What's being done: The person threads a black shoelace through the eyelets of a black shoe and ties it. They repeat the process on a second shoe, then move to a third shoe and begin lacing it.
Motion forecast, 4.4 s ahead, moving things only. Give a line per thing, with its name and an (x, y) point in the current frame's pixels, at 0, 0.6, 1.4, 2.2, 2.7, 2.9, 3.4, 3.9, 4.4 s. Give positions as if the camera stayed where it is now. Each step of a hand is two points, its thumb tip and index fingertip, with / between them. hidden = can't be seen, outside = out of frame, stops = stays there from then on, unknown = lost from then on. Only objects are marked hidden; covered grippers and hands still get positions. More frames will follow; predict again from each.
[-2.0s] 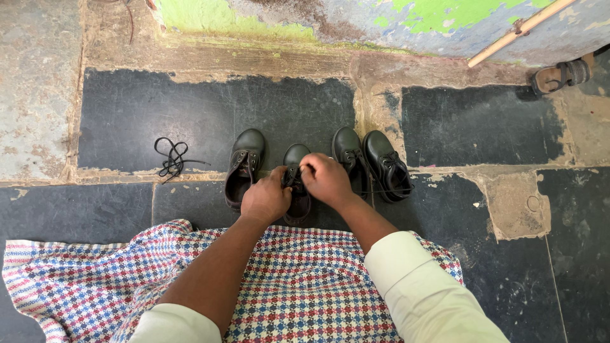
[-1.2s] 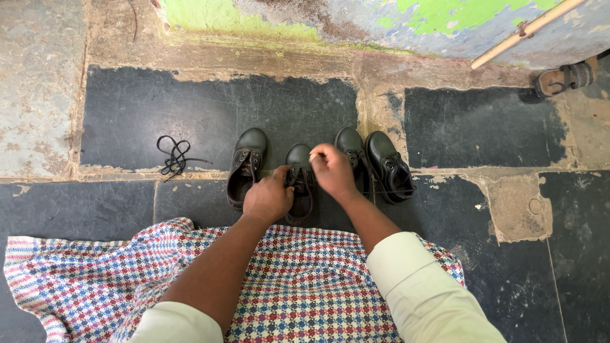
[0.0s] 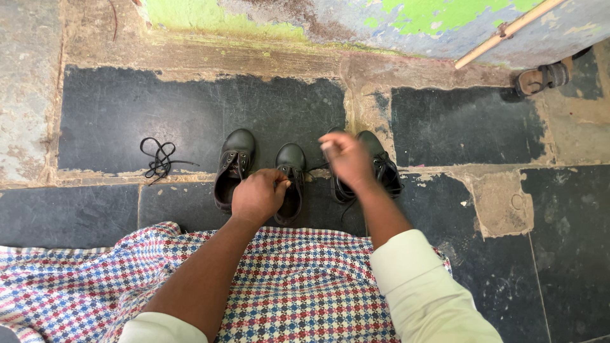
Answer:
black leather shoe: (290, 183) (290, 181) (286, 170) (288, 170) (283, 191) (283, 191) (283, 191) (286, 186) (286, 186)
black shoelace: (310, 169) (322, 167) (328, 160) (331, 159) (291, 171) (292, 170) (292, 169) (301, 173) (289, 178)
black leather shoe: (340, 171) (340, 171) (318, 164) (323, 163) (337, 165) stops
left hand: (286, 184)/(282, 184) (286, 185)/(282, 183) (311, 197)/(311, 193) (311, 205)/(313, 196) (288, 171)/(280, 172) (285, 173)/(280, 172) (284, 165)/(279, 166) (285, 186)/(276, 174) (284, 190)/(274, 176)
right hand: (325, 148)/(323, 144) (354, 161)/(352, 147) (333, 162)/(332, 150) (337, 163)/(337, 146) (292, 170)/(290, 159) (293, 178)/(285, 162) (298, 170)/(300, 164) (314, 163)/(313, 160) (291, 174)/(294, 172)

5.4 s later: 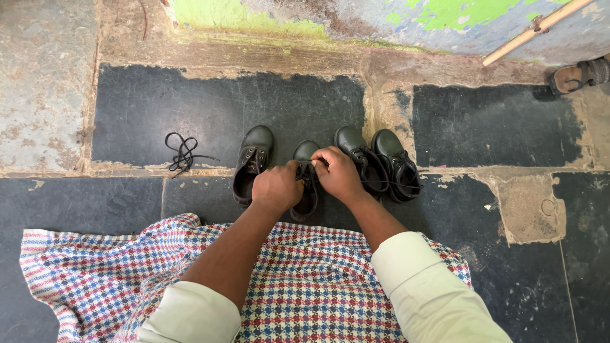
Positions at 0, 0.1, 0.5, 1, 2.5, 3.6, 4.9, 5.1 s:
black shoelace: (310, 167) (309, 166) (308, 169) (310, 170) (330, 168) (306, 170) (301, 170) (301, 170)
left hand: (302, 185)/(292, 171) (302, 184)/(293, 171) (302, 185)/(291, 169) (310, 170)/(303, 166) (304, 166)/(296, 167) (300, 176)/(291, 172) (294, 171)/(293, 171) (295, 169)/(295, 168)
right hand: (313, 162)/(313, 158) (313, 163)/(312, 159) (312, 166)/(313, 162) (310, 165)/(307, 166) (368, 154)/(370, 141) (310, 172)/(313, 171) (304, 170)/(304, 170) (303, 171)/(306, 168)

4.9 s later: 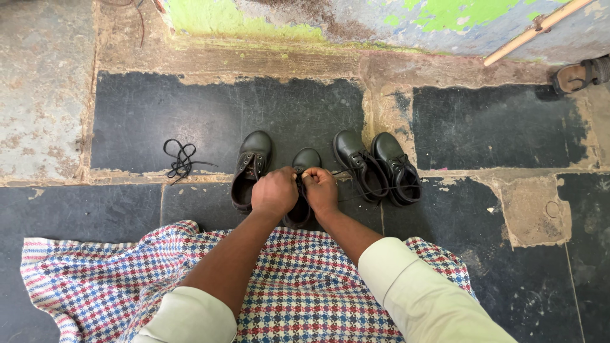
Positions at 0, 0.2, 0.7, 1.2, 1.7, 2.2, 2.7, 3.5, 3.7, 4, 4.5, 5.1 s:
black shoelace: (300, 175) (300, 175) (300, 174) (302, 174) (290, 169) (298, 175) (298, 176) (294, 176) (295, 176) (294, 175) (303, 174) (312, 177)
left hand: (292, 176)/(292, 176) (293, 175)/(293, 174) (292, 172)/(297, 165) (275, 145)/(275, 145) (268, 125)/(274, 126) (298, 186)/(284, 174) (297, 191)/(285, 187) (283, 175)/(281, 174) (279, 175)/(278, 176) (280, 176)/(277, 176) (284, 158)/(293, 157) (297, 176)/(300, 174)
right hand: (303, 175)/(304, 175) (303, 176)/(305, 173) (303, 177)/(305, 173) (329, 160)/(334, 151) (300, 201)/(315, 172) (300, 197)/(316, 172) (300, 199)/(316, 172) (291, 200)/(294, 186) (290, 199)/(294, 187) (293, 198)/(296, 184) (325, 174)/(327, 165) (322, 179)/(318, 176)

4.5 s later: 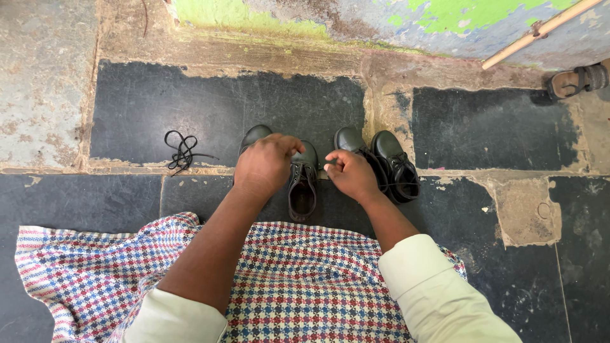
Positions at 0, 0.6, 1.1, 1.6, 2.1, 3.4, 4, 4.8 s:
left hand: (287, 152)/(297, 151) (299, 170)/(302, 169) (301, 173)/(303, 169) (306, 172)/(307, 168) (307, 174)/(309, 170) (291, 184)/(291, 185) (305, 185)/(300, 174) (303, 188)/(297, 191)
right hand: (327, 169)/(329, 161) (324, 174)/(320, 171) (317, 175)/(316, 170) (313, 175)/(313, 174) (312, 178)/(311, 173) (307, 194)/(309, 177) (311, 183)/(308, 173) (309, 185)/(311, 165)

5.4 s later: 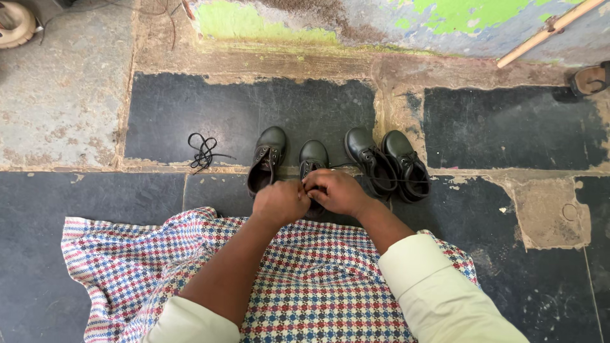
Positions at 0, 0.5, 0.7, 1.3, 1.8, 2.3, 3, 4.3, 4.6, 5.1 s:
left hand: (305, 194)/(300, 195) (304, 189)/(298, 187) (305, 190)/(296, 177) (305, 182)/(302, 180) (303, 176)/(300, 179) (293, 166)/(289, 168) (302, 174)/(297, 175) (280, 188)/(287, 182) (260, 187)/(262, 184) (287, 210)/(286, 207)
right hand: (309, 195)/(304, 185) (315, 194)/(313, 188) (319, 180)/(321, 176) (310, 179)/(313, 175) (309, 182)/(312, 177) (317, 195)/(335, 194) (322, 187)/(332, 188) (331, 181)/(335, 173) (333, 180)/(336, 173) (334, 166)/(346, 165)

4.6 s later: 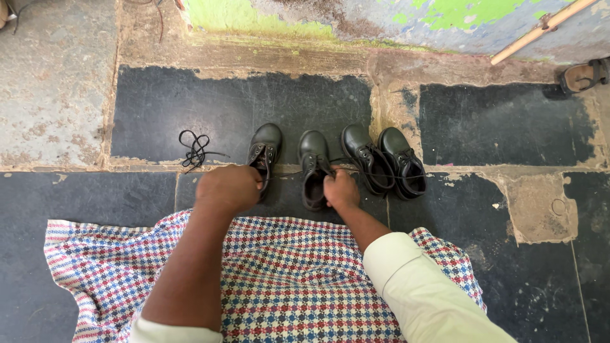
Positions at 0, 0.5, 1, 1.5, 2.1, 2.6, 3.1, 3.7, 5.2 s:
black shoelace: (303, 169) (315, 165) (317, 160) (317, 162) (316, 162) (316, 163) (315, 163) (315, 164) (319, 162)
left hand: (256, 184)/(258, 181) (284, 207)/(283, 204) (290, 162)/(299, 164) (288, 149)/(290, 154) (283, 173)/(284, 173) (288, 170)/(289, 170) (293, 177)/(299, 160) (292, 174)/(287, 174) (300, 147)/(289, 159)
right hand: (329, 176)/(330, 170) (329, 162)/(341, 161) (361, 143)/(352, 142) (352, 147)/(346, 151) (339, 163)/(340, 163) (338, 160)/(341, 160) (330, 156)/(332, 153) (330, 166)/(333, 166) (383, 128)/(371, 125)

